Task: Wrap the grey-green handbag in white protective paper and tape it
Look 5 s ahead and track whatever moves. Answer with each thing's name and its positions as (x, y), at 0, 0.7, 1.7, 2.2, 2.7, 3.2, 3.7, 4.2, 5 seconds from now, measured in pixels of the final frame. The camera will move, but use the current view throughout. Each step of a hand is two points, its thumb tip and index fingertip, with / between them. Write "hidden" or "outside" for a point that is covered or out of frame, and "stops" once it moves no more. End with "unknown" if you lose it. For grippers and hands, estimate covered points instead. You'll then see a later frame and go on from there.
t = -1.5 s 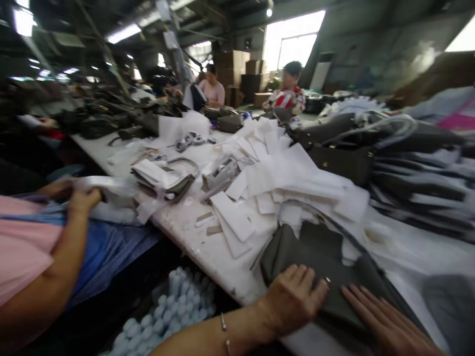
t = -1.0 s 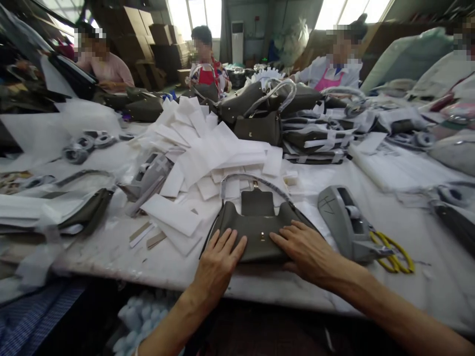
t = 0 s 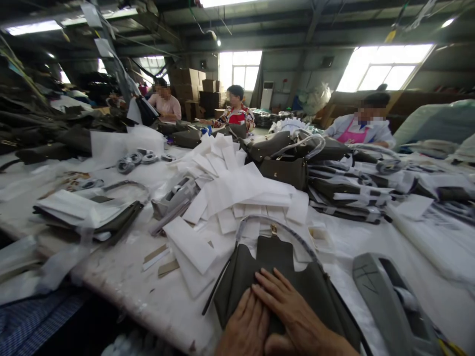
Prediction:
white protective paper sheet: (235, 187) (236, 187) (281, 285) (278, 285) (281, 284) (276, 282) (277, 283) (277, 285) (279, 287)
left hand: (272, 332)/(270, 303) (225, 189)/(229, 177) (270, 315)/(288, 298) (262, 320)/(291, 304) (270, 322)/(295, 306) (274, 326)/(288, 315) (282, 333)/(294, 327) (289, 340)/(293, 325) (285, 309)/(286, 299)

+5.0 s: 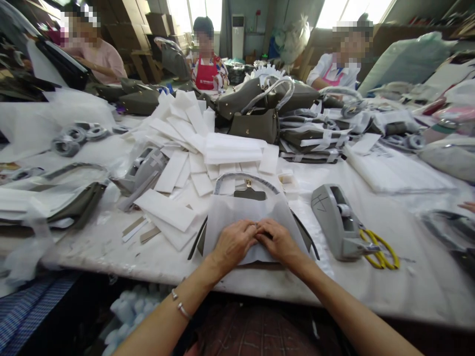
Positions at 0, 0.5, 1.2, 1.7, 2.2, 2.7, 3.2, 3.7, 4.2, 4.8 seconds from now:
white protective paper sheet: (250, 226) (249, 228) (249, 229) (248, 229) (248, 230) (250, 233) (251, 231) (250, 233) (250, 233) (251, 237)
left hand: (255, 240)/(256, 233) (256, 240)/(251, 238) (254, 241)/(253, 239) (253, 241)/(258, 239) (255, 238)/(253, 239) (258, 245)/(253, 235) (248, 226)/(245, 213) (249, 222)/(236, 210) (242, 213)/(236, 211) (234, 212)/(233, 210)
right hand: (257, 234)/(255, 237) (255, 219)/(253, 227) (249, 199)/(251, 186) (250, 195)/(256, 184) (254, 196)/(249, 196) (262, 223)/(253, 209) (251, 223)/(248, 211) (250, 215)/(259, 216) (254, 205)/(261, 194) (260, 202)/(260, 212)

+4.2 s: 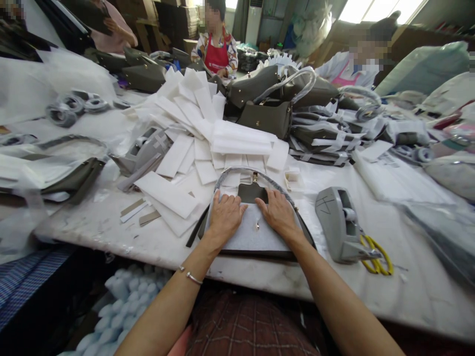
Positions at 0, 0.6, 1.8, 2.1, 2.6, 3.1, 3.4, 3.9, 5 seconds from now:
white protective paper sheet: (251, 226) (252, 230) (238, 229) (244, 228) (248, 226) (247, 229) (246, 229) (242, 224) (252, 223)
left hand: (245, 206)/(239, 203) (237, 205)/(236, 202) (258, 253)/(262, 237) (255, 255)/(260, 240) (257, 257)/(262, 244) (258, 255)/(260, 242) (257, 255)/(258, 243) (258, 250)/(259, 245) (190, 216)/(194, 205)
right hand: (258, 199)/(266, 190) (267, 197)/(264, 208) (253, 208)/(259, 207) (257, 216)/(256, 217) (256, 236)/(250, 238) (255, 231)/(255, 235) (253, 231)/(256, 232) (253, 216)/(252, 206) (236, 215)/(235, 212)

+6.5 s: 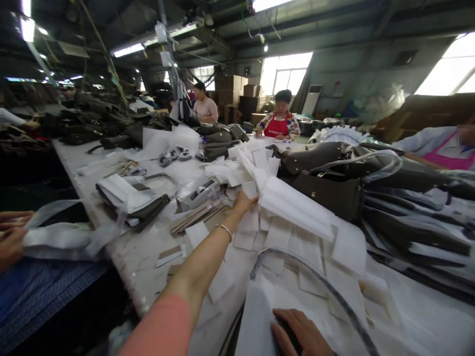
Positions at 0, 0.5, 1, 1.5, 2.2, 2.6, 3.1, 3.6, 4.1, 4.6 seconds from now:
small hang tag with string: hidden hidden (240, 192) (236, 282) (286, 305) (307, 334) outside (295, 336) (288, 319) (292, 312)
left hand: (259, 199)/(247, 191) (269, 191)/(258, 182) (246, 185)/(248, 189) (243, 231)/(252, 234) (286, 272)/(293, 265) (287, 295)/(301, 277) (306, 321)/(308, 316) (295, 307)/(299, 307) (292, 299)/(293, 303) (286, 291)/(286, 295)

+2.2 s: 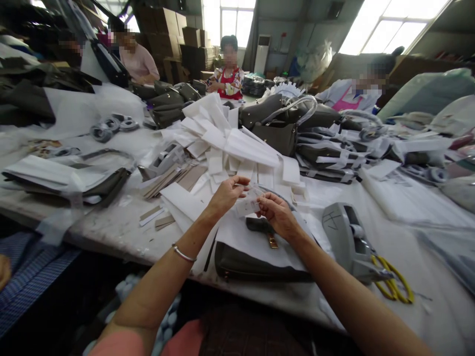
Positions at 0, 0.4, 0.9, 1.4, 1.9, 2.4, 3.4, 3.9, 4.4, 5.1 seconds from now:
small hang tag with string: (247, 204) (260, 214) (266, 225) (254, 218) (249, 212) (252, 208) (251, 209) (254, 207) (260, 208) (255, 204)
left hand: (246, 187)/(250, 183) (248, 202)/(256, 190) (260, 211)/(261, 209) (252, 203)/(256, 205) (251, 201)/(252, 204) (247, 198)/(248, 202) (251, 199)/(250, 199) (246, 201)/(246, 192) (263, 211)/(264, 198) (258, 210)/(257, 197)
right hand: (260, 198)/(260, 203) (257, 208)/(257, 208) (259, 213)/(257, 205) unknown

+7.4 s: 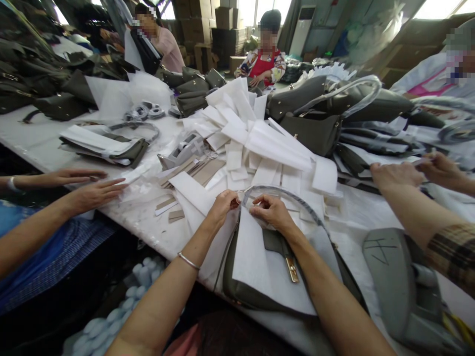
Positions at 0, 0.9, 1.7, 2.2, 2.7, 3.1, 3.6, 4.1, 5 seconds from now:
small hang tag with string: (236, 204) (253, 206) (253, 201) (248, 202) (246, 207) (240, 204) (242, 208) (228, 218) (220, 216)
left hand: (238, 196)/(237, 200) (247, 209)/(249, 206) (252, 205)/(251, 202) (248, 202)/(247, 194) (237, 215)/(253, 213) (235, 208)/(239, 203) (236, 207)/(238, 210) (224, 220)/(224, 222) (164, 107)/(166, 110)
right hand: (250, 209)/(253, 207) (256, 206)/(258, 198) (255, 203)/(258, 204) (252, 202)/(255, 204) (243, 212)/(241, 205) (246, 207)/(245, 205) (240, 212)/(235, 199) (238, 215)/(232, 209) (241, 216)/(235, 209)

